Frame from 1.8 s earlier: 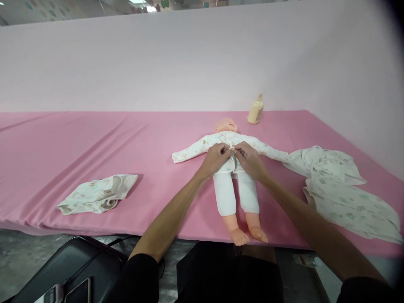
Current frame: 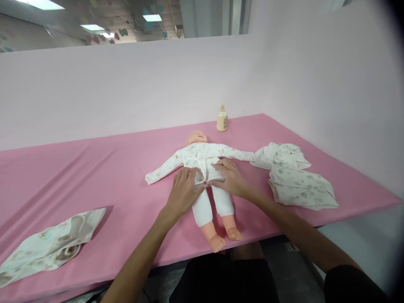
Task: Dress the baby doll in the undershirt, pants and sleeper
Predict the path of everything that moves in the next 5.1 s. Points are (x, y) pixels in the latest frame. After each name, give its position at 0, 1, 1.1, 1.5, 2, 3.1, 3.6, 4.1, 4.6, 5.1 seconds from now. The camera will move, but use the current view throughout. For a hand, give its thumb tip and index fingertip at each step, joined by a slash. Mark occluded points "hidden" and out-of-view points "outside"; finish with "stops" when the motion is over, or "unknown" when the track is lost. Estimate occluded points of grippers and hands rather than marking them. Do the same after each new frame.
white baby pants with pastel print: (54, 245) (54, 245) (54, 245) (46, 246) (117, 270) outside outside outside outside outside
left hand: (206, 182)/(201, 172) (176, 199)/(180, 189) (153, 205)/(152, 195) (82, 236)/(49, 234) (111, 283)/(110, 263) outside/(201, 299) outside/(171, 284) outside/(237, 286) outside outside
right hand: (210, 181)/(210, 168) (219, 185)/(219, 186) (230, 191)/(228, 192) (257, 242)/(255, 239) outside/(231, 296) outside outside outside outside/(308, 287) outside

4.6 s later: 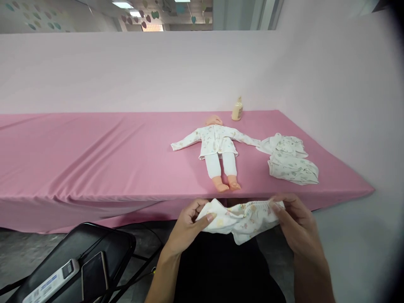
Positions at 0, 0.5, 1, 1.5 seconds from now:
white baby pants with pastel print: (240, 220) (243, 227) (241, 250) (234, 260)
left hand: (213, 214)/(213, 208) (222, 224)/(227, 220) (237, 235)/(239, 224) (237, 240)/(241, 228)
right hand: (274, 206)/(273, 201) (261, 221)/(258, 208) (241, 236)/(239, 238) (239, 240)/(238, 245)

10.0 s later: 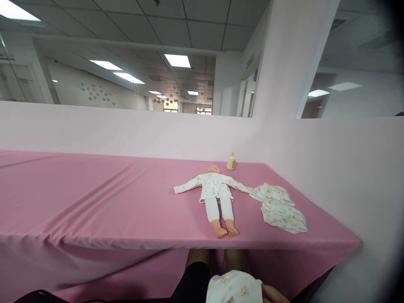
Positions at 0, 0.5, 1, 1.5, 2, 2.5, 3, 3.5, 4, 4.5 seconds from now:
white baby pants with pastel print: hidden hidden (229, 267) (225, 269) (220, 249) (222, 245) (219, 234) (219, 225) (218, 230) (216, 228)

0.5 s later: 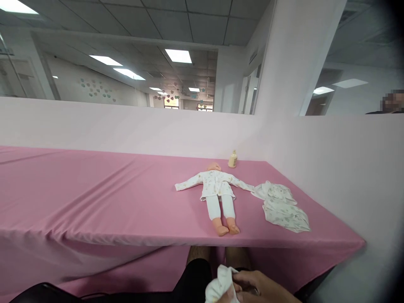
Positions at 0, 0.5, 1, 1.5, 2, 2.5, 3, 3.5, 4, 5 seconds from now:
white baby pants with pastel print: hidden (231, 266) (227, 267) (222, 247) (224, 243) (221, 232) (221, 223) (220, 228) (218, 226) (217, 225)

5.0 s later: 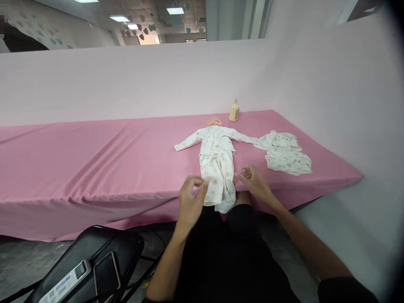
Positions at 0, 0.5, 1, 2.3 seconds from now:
left hand: (208, 180)/(206, 185) (229, 164)/(223, 156) (233, 157)/(225, 156) (223, 144)/(226, 149)
right hand: (236, 173)/(239, 170) (227, 195)/(230, 198) (237, 187)/(238, 194) (232, 160)/(229, 150)

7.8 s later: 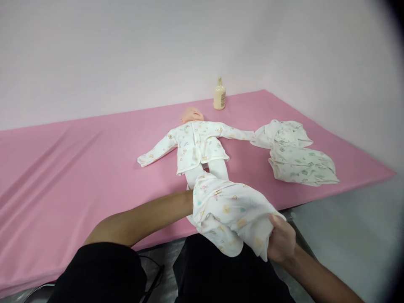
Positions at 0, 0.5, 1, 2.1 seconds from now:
white baby pants with pastel print: (230, 215) (230, 213) (224, 210) (218, 214)
right hand: (265, 210)/(237, 204) (232, 208)/(221, 190) (244, 190)/(227, 186) (212, 199)/(210, 189)

